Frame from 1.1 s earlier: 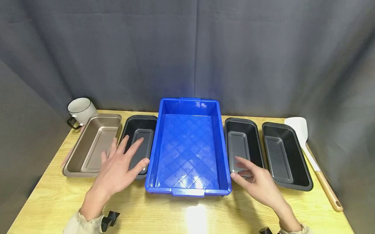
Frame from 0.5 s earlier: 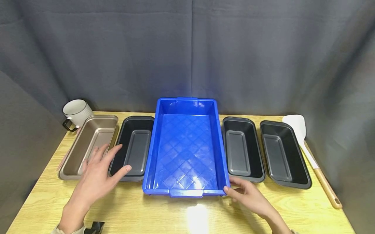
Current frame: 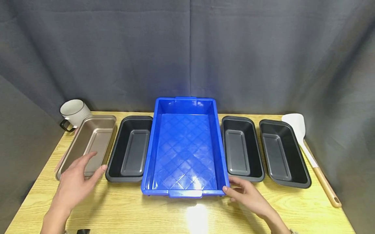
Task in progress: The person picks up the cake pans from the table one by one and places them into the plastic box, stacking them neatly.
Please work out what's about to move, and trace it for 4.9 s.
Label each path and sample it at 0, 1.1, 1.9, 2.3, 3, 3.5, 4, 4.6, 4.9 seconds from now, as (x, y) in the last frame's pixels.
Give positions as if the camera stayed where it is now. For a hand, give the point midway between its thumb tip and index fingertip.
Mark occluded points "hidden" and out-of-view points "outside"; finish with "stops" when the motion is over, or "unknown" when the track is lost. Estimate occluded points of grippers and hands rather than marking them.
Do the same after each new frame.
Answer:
gold loaf pan: (89, 147) (89, 147) (90, 148) (91, 148) (91, 149) (91, 148) (92, 149) (87, 148) (87, 139)
left hand: (107, 157) (79, 165) unknown

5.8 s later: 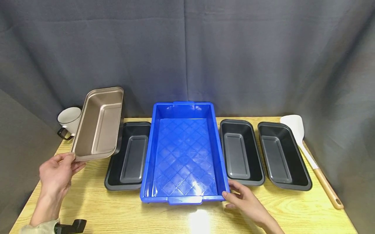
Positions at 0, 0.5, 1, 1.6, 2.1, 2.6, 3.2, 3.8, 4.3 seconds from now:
gold loaf pan: (100, 124) (137, 119) (169, 127) (184, 140) (186, 141) (187, 140) (190, 144) stops
left hand: (84, 152) (116, 144) (146, 148) (164, 155) (167, 159) (170, 160) (175, 167) (175, 161) (150, 136)

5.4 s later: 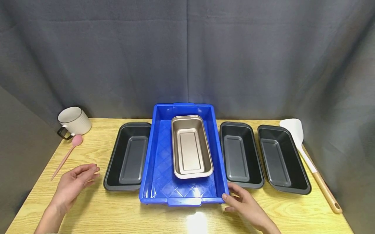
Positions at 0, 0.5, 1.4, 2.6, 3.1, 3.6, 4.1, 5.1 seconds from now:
black loaf pan: (129, 156) (129, 156) (129, 156) (128, 155) (121, 146) (120, 134) (140, 121) (180, 127)
left hand: (105, 163) (113, 172) (118, 174) (115, 172) (108, 167) (107, 157) (123, 145) (159, 143)

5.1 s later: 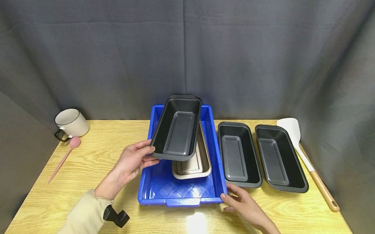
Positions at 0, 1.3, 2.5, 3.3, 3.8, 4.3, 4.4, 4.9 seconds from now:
black loaf pan: (178, 127) (189, 143) stops
left hand: (157, 143) (175, 159) (173, 166) (141, 171) (148, 183) stops
right hand: (219, 185) (218, 185) (219, 185) (218, 185) (218, 185) (226, 185) (230, 183) (254, 176)

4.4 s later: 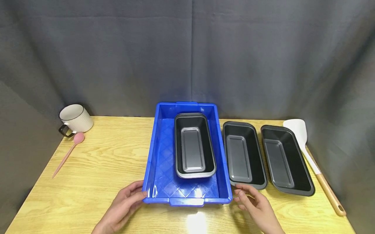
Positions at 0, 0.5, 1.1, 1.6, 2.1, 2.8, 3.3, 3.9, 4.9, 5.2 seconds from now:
right hand: (235, 184) (259, 177) (263, 178) (261, 174) (257, 174) (257, 176) (258, 179) (260, 177) (259, 179) (261, 177)

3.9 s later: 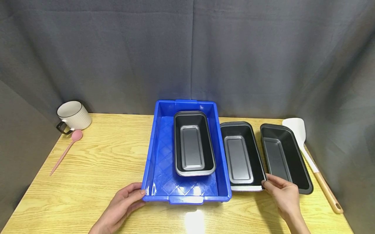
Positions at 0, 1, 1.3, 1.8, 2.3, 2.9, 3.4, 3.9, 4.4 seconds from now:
black loaf pan: (242, 155) (244, 158) (244, 156) (253, 143) (245, 128) (218, 124) (200, 135) (196, 139) (190, 140)
right hand: (259, 175) (258, 178) (260, 175) (268, 164) (262, 150) (239, 144) (223, 150) (218, 152) (209, 155)

